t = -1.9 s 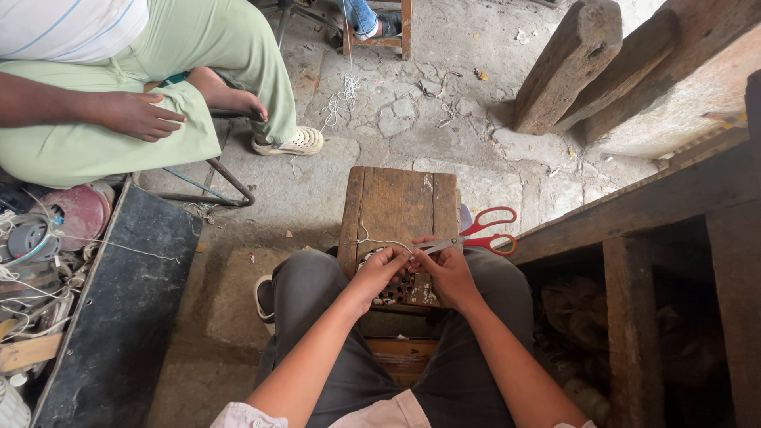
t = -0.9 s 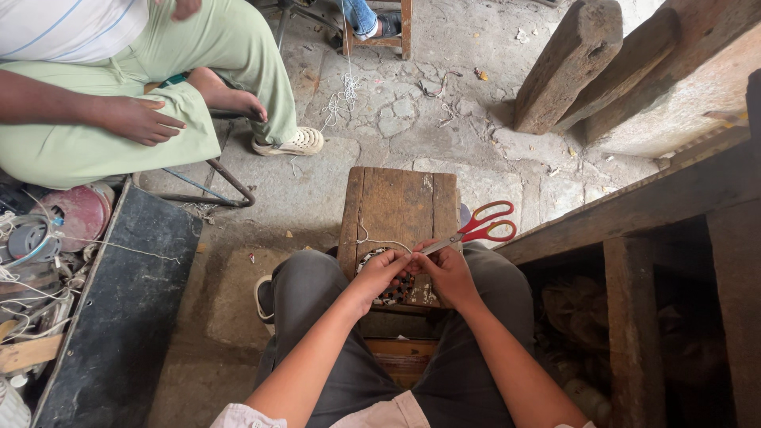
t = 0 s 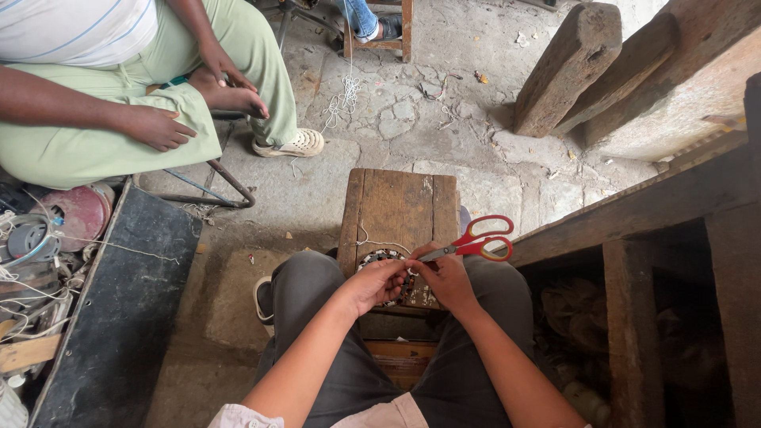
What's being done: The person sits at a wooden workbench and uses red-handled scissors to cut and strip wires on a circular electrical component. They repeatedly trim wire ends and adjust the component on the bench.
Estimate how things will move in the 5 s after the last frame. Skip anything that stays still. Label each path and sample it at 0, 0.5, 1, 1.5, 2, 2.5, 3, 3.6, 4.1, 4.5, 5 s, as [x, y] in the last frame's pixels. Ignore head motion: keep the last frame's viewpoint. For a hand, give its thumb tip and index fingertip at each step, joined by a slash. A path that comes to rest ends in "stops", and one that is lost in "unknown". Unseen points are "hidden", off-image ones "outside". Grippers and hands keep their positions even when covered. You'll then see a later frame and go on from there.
red-handled scissors: [466, 244] [463, 265] [460, 272] [461, 267] [455, 271] [456, 274] [445, 218] [406, 276] [373, 225] stops
left hand: [403, 260]/[406, 268] [403, 260]/[402, 270] [402, 260]/[401, 271] [401, 258]/[399, 268] [397, 254]/[399, 266] [396, 251]/[400, 269] [405, 268]/[408, 281] [412, 263]/[414, 273] [401, 249]/[404, 245] [402, 254]/[399, 251] [404, 255]/[397, 253]
right hand: [411, 263]/[413, 260] [406, 270]/[412, 262] [406, 272]/[411, 263] [407, 266]/[406, 258] [404, 267]/[399, 258] [405, 269]/[400, 259] [413, 256]/[431, 269] [425, 250]/[419, 241] [408, 260]/[413, 274] [405, 264]/[410, 286] [401, 271]/[408, 281]

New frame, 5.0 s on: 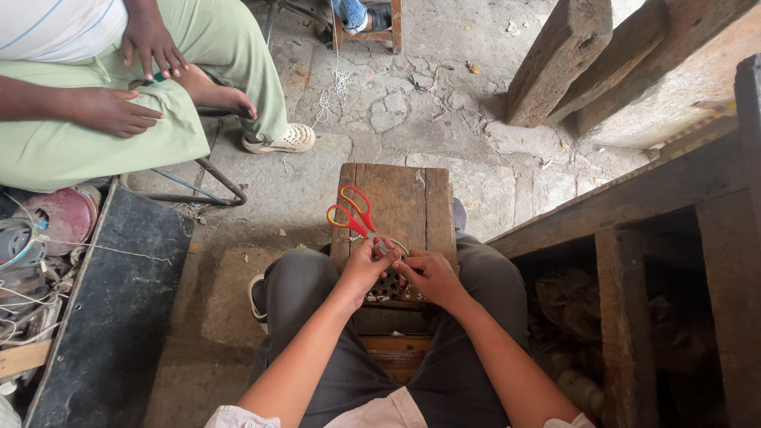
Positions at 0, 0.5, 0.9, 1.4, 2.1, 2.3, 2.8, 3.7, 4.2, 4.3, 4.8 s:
red-handled scissors: [364, 225] [369, 225] [368, 228] [371, 227] [401, 221] [427, 216] [410, 223] [391, 205] [372, 227] [371, 226] [366, 224]
left hand: [399, 251]/[392, 249] [401, 254]/[397, 252] [401, 255]/[397, 253] [393, 245]/[400, 250] [403, 253]/[406, 249] [400, 248]/[402, 247] [403, 257]/[403, 256] [397, 250]/[401, 255] [391, 248]/[395, 235] [387, 245]/[391, 234] [382, 243]/[386, 234]
right hand: [396, 267]/[403, 277] [396, 269]/[413, 275] [395, 272]/[416, 280] [397, 262]/[410, 286] [399, 265]/[399, 271] [401, 263]/[406, 266] [415, 248]/[410, 260] [420, 244]/[407, 250] [405, 257]/[401, 269] [404, 258]/[401, 269] [395, 269]/[402, 282]

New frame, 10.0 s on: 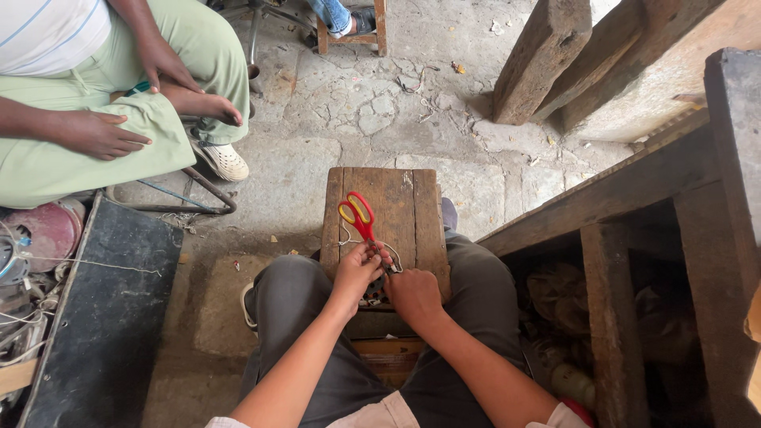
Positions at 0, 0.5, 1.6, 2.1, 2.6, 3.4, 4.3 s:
right hand: [387, 279]/[399, 293] [384, 277]/[399, 290] [380, 275]/[396, 285] [382, 274]/[398, 284] [384, 274]/[398, 282] [382, 274]/[397, 281] [386, 269]/[400, 266]

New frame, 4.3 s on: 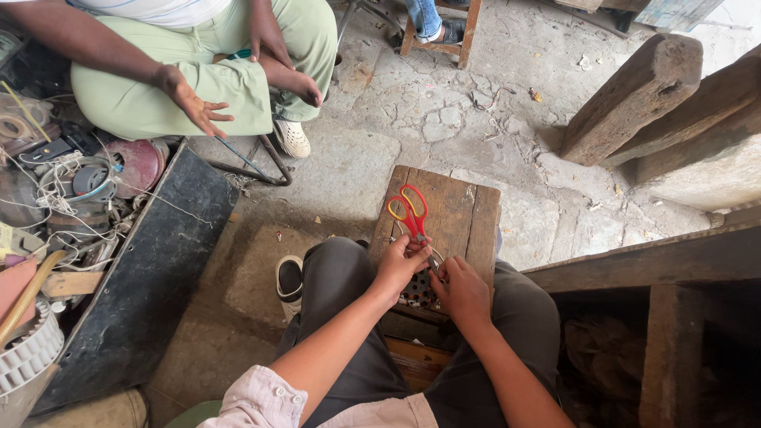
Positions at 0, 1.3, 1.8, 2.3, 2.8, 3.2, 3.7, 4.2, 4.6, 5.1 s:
red-handled scissors: [415, 225] [417, 227] [414, 228] [416, 227] [413, 228] [412, 231] [407, 234] [406, 234] [422, 217] [454, 216]
right hand: [431, 275]/[446, 276] [431, 274]/[446, 276] [430, 275]/[445, 277] [432, 276]/[447, 279] [432, 277]/[447, 281] [433, 277]/[449, 253] [438, 278]/[447, 271] [442, 278]/[448, 271] [440, 270]/[447, 263] [470, 257]/[479, 250]

